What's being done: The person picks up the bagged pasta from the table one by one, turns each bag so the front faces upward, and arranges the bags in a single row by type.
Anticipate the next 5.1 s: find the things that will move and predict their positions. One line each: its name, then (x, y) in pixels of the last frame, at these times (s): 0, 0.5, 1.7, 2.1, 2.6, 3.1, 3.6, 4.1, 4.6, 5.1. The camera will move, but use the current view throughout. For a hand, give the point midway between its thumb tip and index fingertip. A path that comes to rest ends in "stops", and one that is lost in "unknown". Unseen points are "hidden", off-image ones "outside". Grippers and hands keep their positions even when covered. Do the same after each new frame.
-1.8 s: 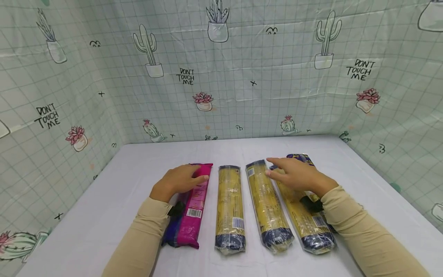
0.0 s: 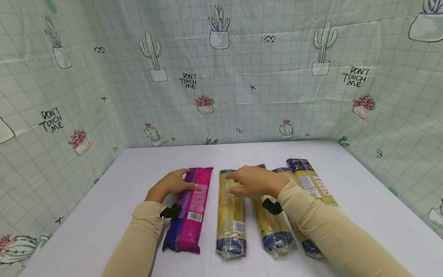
pink and purple pasta bag: (190, 207) (190, 207) (190, 207) (191, 205) (191, 200) (192, 193) (194, 186) (193, 177) (191, 172) (191, 170)
left hand: (196, 177) (193, 185) (194, 186) (196, 182) (195, 175) (192, 168) (189, 164) (189, 156) (185, 153) (189, 150)
right hand: (228, 183) (207, 191) (190, 231) (188, 231) (187, 232) (193, 224) (195, 212) (193, 202) (189, 196) (189, 195)

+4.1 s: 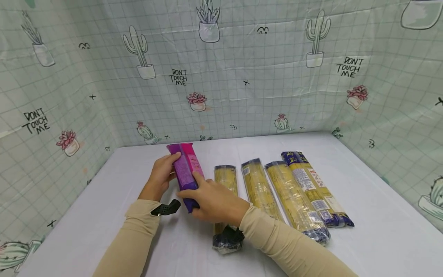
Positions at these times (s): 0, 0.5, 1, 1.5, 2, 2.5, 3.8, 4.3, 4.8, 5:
pink and purple pasta bag: (188, 175) (186, 170) (186, 167) (184, 163) (190, 160) (189, 160) (187, 164) (191, 158) stops
left hand: (183, 154) (179, 151) (182, 147) (178, 147) (187, 148) (186, 145) (180, 146) (185, 151) stops
right hand: (187, 201) (183, 195) (183, 193) (182, 189) (187, 175) (187, 173) (188, 182) (193, 175) (196, 178) (195, 178)

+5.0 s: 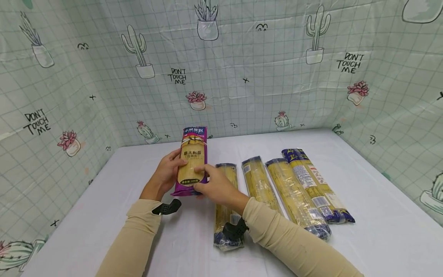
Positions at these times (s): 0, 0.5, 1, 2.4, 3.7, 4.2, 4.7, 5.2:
left hand: (188, 153) (187, 157) (187, 160) (188, 158) (193, 156) (212, 166) (216, 172) (218, 175)
right hand: (196, 177) (196, 179) (197, 181) (194, 189) (209, 193) (220, 201) (220, 216) (220, 222)

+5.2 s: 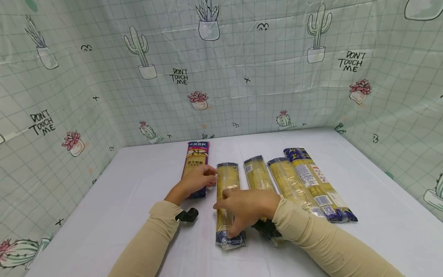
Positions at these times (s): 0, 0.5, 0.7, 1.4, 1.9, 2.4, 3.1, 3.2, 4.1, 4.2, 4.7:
clear spaghetti bag with blue ends: (230, 203) (228, 203) (228, 203) (228, 200) (226, 195) (225, 193) (219, 181) (219, 180) (214, 176) (214, 175) (209, 171)
left hand: (220, 175) (226, 176) (226, 175) (225, 179) (224, 172) (226, 176) (224, 165) (225, 165) (218, 161) (217, 160) (209, 156)
right hand: (222, 221) (220, 230) (220, 229) (222, 233) (220, 220) (219, 217) (217, 216) (218, 215) (216, 213) (216, 212) (216, 201)

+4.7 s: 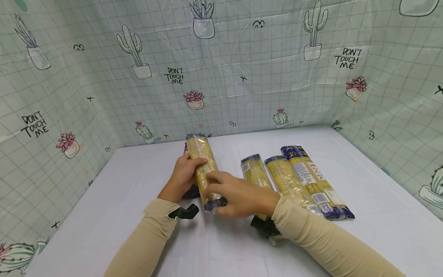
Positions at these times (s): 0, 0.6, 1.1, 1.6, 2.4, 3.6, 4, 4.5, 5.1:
clear spaghetti bag with blue ends: (206, 171) (207, 172) (208, 171) (209, 165) (210, 161) (209, 159) (209, 160) (207, 162) (211, 162)
left hand: (206, 155) (208, 156) (207, 155) (204, 150) (200, 147) (203, 149) stops
right hand: (213, 202) (213, 190) (217, 190) (217, 182) (217, 172) (219, 166) (219, 168) (215, 173) (218, 174)

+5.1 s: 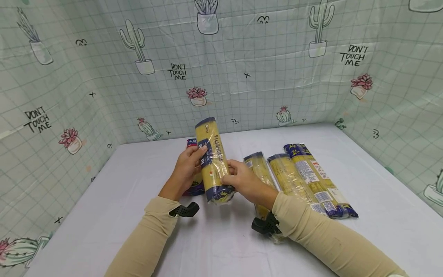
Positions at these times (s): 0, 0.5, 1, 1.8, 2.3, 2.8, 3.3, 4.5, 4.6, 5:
left hand: (207, 146) (214, 149) (215, 151) (213, 149) (219, 153) (222, 157) stops
right hand: (221, 172) (226, 166) (226, 164) (222, 166) (224, 168) (225, 169) (226, 168) (227, 172) stops

